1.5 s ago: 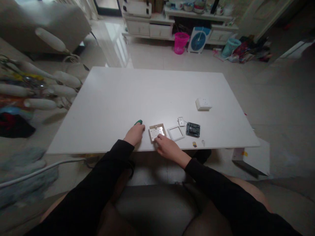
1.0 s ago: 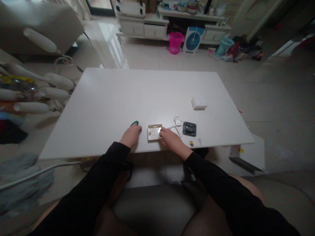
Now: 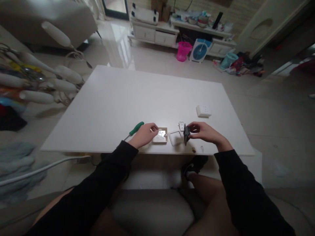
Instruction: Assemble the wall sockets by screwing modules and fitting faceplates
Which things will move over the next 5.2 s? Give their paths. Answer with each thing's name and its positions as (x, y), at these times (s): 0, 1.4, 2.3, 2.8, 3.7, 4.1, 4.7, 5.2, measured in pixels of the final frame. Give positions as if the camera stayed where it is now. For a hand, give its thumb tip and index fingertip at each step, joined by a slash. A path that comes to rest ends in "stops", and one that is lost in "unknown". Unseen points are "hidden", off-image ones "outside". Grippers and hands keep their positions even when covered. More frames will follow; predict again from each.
white socket back box: (160, 136) (160, 142) stops
black socket module: (187, 134) (168, 129) (169, 130) (169, 130) (168, 125) (163, 126) (163, 132) (161, 135)
left hand: (159, 131)/(159, 131) (168, 127)/(169, 125) (165, 130)/(168, 126) (166, 131)/(169, 126) (166, 125)/(166, 122) (163, 125)/(162, 119) (159, 125)/(157, 125) (149, 134)/(151, 130)
right hand: (188, 137)/(187, 130) (173, 125)/(174, 125) (172, 126)/(175, 127) (173, 127)/(175, 127) (170, 126)/(177, 126) (171, 133)/(173, 119) (163, 141)/(162, 127) (162, 143)/(161, 130)

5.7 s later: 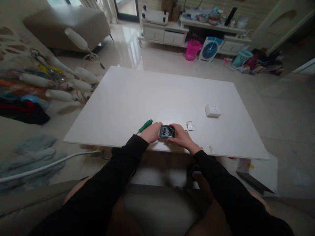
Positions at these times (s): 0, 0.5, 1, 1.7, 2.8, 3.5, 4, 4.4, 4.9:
green-handled screwdriver: (142, 128) (142, 128) (142, 128) (148, 125) (155, 128) (177, 126) (176, 122) (179, 124) (154, 110)
small metal screw: (150, 132) (150, 132) (150, 132) (150, 132) hidden hidden hidden (180, 123) (173, 129)
left hand: (160, 138)/(163, 127) (163, 141)/(166, 131) (163, 142)/(166, 130) (142, 128)/(143, 124) (151, 132)/(147, 132) (173, 130)/(170, 133) (180, 121)/(175, 124) (181, 121)/(177, 124) (142, 104)/(150, 108)
right hand: (168, 140)/(168, 127) (169, 142)/(168, 129) (170, 144)/(169, 130) (176, 135)/(174, 130) (179, 133)/(177, 132) (175, 128)/(175, 125) (175, 126)/(177, 121) (180, 124)/(178, 124) (173, 130)/(174, 131)

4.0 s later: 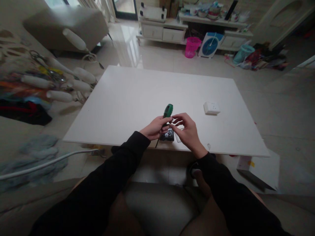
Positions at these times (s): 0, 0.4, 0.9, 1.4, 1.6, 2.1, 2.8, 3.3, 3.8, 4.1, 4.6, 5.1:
green-handled screwdriver: (165, 119) (168, 121) (146, 110) (149, 109) (149, 109) (149, 109) (150, 108) (151, 108) (152, 108) (153, 107) (158, 107) (159, 108)
small metal screw: hidden (175, 121) (170, 128) (167, 128) (167, 128) (166, 128) (166, 128) (166, 129) hidden hidden hidden hidden
left hand: (176, 119)/(171, 121) (176, 118)/(173, 122) (139, 102)/(146, 106) (142, 101)/(149, 104) (141, 101)/(149, 105) (141, 99)/(149, 104) (143, 98)/(150, 104) (143, 98)/(151, 102) (147, 96)/(153, 100) (149, 97)/(154, 98) (159, 101)/(158, 99) (162, 109)/(160, 100)
right hand: (171, 124)/(173, 119) (176, 121)/(173, 121) (170, 127)/(171, 129) (164, 128)/(165, 131) (166, 128)/(166, 131) (166, 129)/(166, 131) (165, 128)/(166, 131) (164, 130)/(165, 131) (167, 139)/(168, 126) (169, 142)/(169, 125) (165, 140)/(165, 127) (166, 141)/(167, 127)

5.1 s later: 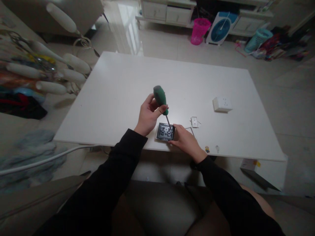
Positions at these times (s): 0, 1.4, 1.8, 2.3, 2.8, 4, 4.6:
green-handled screwdriver: (163, 107) (171, 111) (171, 111) (172, 112) (174, 113) (179, 117) (174, 116)
left hand: (168, 107)/(164, 96) (178, 115)/(172, 104) (178, 115)/(173, 103) (178, 116)/(174, 105) (178, 118)/(176, 106) (180, 123)/(183, 111) (181, 120)/(179, 107)

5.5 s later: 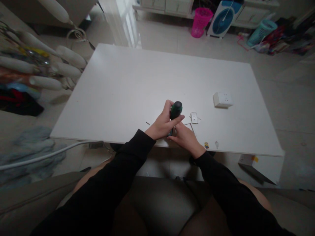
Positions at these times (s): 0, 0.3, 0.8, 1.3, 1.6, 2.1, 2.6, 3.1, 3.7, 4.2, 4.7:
left hand: (184, 117)/(177, 110) (182, 119)/(182, 111) (182, 119)/(178, 108) (180, 119)/(179, 110) (174, 116)/(177, 108) (184, 119)/(176, 112) (175, 121)/(177, 107) (186, 119)/(176, 112) (178, 110)/(182, 109) (172, 102)/(179, 104) (173, 102)/(179, 104)

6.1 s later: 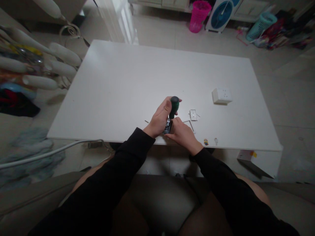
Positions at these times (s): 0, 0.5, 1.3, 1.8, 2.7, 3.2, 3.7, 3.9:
green-handled screwdriver: (173, 109) (173, 110) (178, 112) (174, 109) (175, 111) (176, 112) (153, 104) (160, 115)
left hand: (170, 97)/(179, 103) (179, 105)/(175, 103) (178, 100)/(182, 107) (179, 102)/(178, 104) (180, 101)/(179, 105) (175, 89)/(184, 108) (166, 110)/(158, 105) (161, 131)/(159, 120)

